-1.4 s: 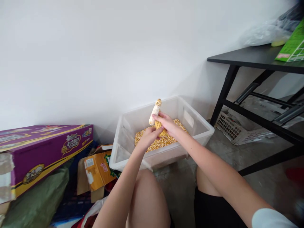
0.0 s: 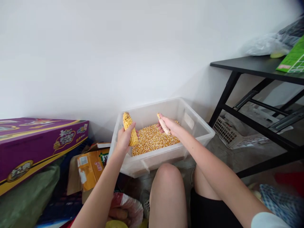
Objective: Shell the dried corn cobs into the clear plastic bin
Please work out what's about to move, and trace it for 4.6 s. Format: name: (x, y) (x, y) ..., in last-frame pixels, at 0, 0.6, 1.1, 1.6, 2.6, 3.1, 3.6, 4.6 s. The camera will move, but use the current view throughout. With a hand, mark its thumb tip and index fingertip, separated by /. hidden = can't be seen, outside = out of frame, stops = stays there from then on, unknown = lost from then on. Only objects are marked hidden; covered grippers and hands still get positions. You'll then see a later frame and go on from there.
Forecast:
bare white corn cob: (163, 124) (155, 123) (123, 188) hidden hidden hidden hidden hidden
yellow ear of dried corn: (130, 129) (116, 139) (76, 147) (61, 178) (149, 119) (148, 120) (149, 120) (145, 121)
left hand: (136, 125)/(134, 127) (124, 139)/(120, 139) (85, 140)/(88, 141) (69, 169)/(75, 166) (150, 126)/(153, 114) (146, 127)/(148, 114) (150, 128)/(152, 119) (146, 126)/(145, 118)
right hand: (159, 114)/(158, 121) (151, 122)/(158, 129) (127, 198)/(125, 199) (109, 225)/(106, 223) (156, 112)/(155, 111) (153, 113)/(153, 112) (162, 111)/(163, 113) (147, 121)/(149, 125)

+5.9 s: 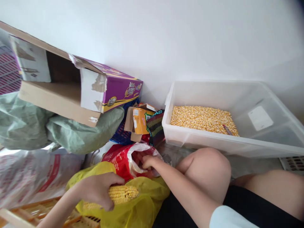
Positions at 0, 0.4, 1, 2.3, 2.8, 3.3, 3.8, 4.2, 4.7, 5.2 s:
yellow ear of dried corn: hidden (130, 138) (227, 95) (220, 88) (202, 77) (135, 104) (131, 112) (194, 84) (218, 90) (212, 90)
right hand: (147, 170)/(143, 164) (152, 158)/(151, 157) (248, 83)/(236, 97) (237, 79)/(233, 91) (225, 88)/(221, 98) unknown

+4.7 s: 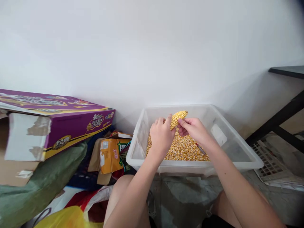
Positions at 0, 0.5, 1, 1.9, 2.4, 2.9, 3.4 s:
yellow ear of dried corn: (175, 120) (171, 120) (175, 126) (90, 142) (113, 137) (169, 125) (172, 124)
left hand: (173, 126)/(171, 115) (167, 127)/(168, 116) (167, 131)/(175, 120) (96, 140)/(102, 138) (116, 131)/(125, 129) (176, 132)/(173, 120) (174, 130)/(171, 118)
right hand: (178, 119)/(178, 128) (184, 113)/(182, 120) (180, 120)/(178, 123) (80, 218)/(90, 216) (128, 187)/(124, 193) (179, 115)/(178, 117) (181, 117)/(182, 119)

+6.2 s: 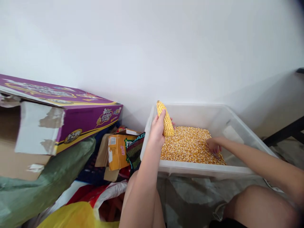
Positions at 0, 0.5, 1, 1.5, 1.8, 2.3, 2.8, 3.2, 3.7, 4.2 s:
yellow ear of dried corn: (165, 119) (170, 121) (174, 120) (178, 116) (179, 115) (179, 116) (179, 116) (181, 119) (182, 120) (178, 131)
small metal shelling tool: (216, 152) (183, 125) (184, 129) (183, 130) (183, 132) (181, 132) (181, 133) (181, 134) (180, 134) (182, 137)
left hand: (166, 110)/(167, 113) (172, 111)/(173, 115) (180, 114)/(178, 117) (186, 116)/(181, 119) (187, 116)/(181, 118) (187, 117)/(181, 120) (187, 117)/(181, 119) (188, 119)/(182, 123) (190, 119)/(184, 124) (185, 120)/(185, 131)
right hand: (201, 136)/(208, 140) (193, 127)/(185, 126) (191, 133)/(181, 129) (193, 135)/(181, 132) (191, 135)/(180, 135) (191, 137)/(185, 143) (190, 137)/(180, 139) (190, 138)/(182, 143) (189, 142)/(186, 145) (187, 140)/(180, 145)

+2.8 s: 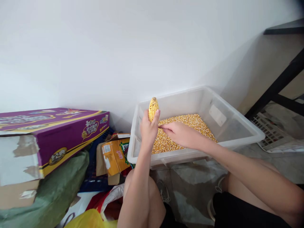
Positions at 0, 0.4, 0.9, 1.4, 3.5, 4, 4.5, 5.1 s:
yellow ear of dried corn: (153, 112) (156, 114) (157, 115) (158, 126) hidden hidden (157, 124) (157, 123)
small metal shelling tool: (161, 127) (162, 128) (162, 128) (165, 130) (161, 131) (162, 133) (164, 130) (170, 125)
left hand: (159, 111)/(157, 114) (162, 113)/(159, 117) (163, 113)/(161, 118) (161, 114)/(166, 124) unknown
right hand: (165, 129)/(159, 133) (167, 131)/(162, 137) (168, 134)/(167, 138) (165, 133)/(162, 138) (166, 134)/(163, 139) (166, 137)/(163, 142) (164, 134)/(166, 140) (171, 129)/(169, 132)

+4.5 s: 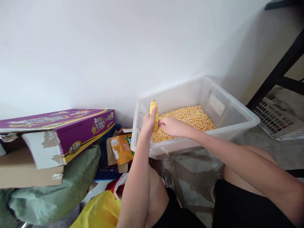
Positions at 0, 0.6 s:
small metal shelling tool: (160, 122) (166, 117)
right hand: (161, 125)/(163, 131) (167, 120)/(165, 124)

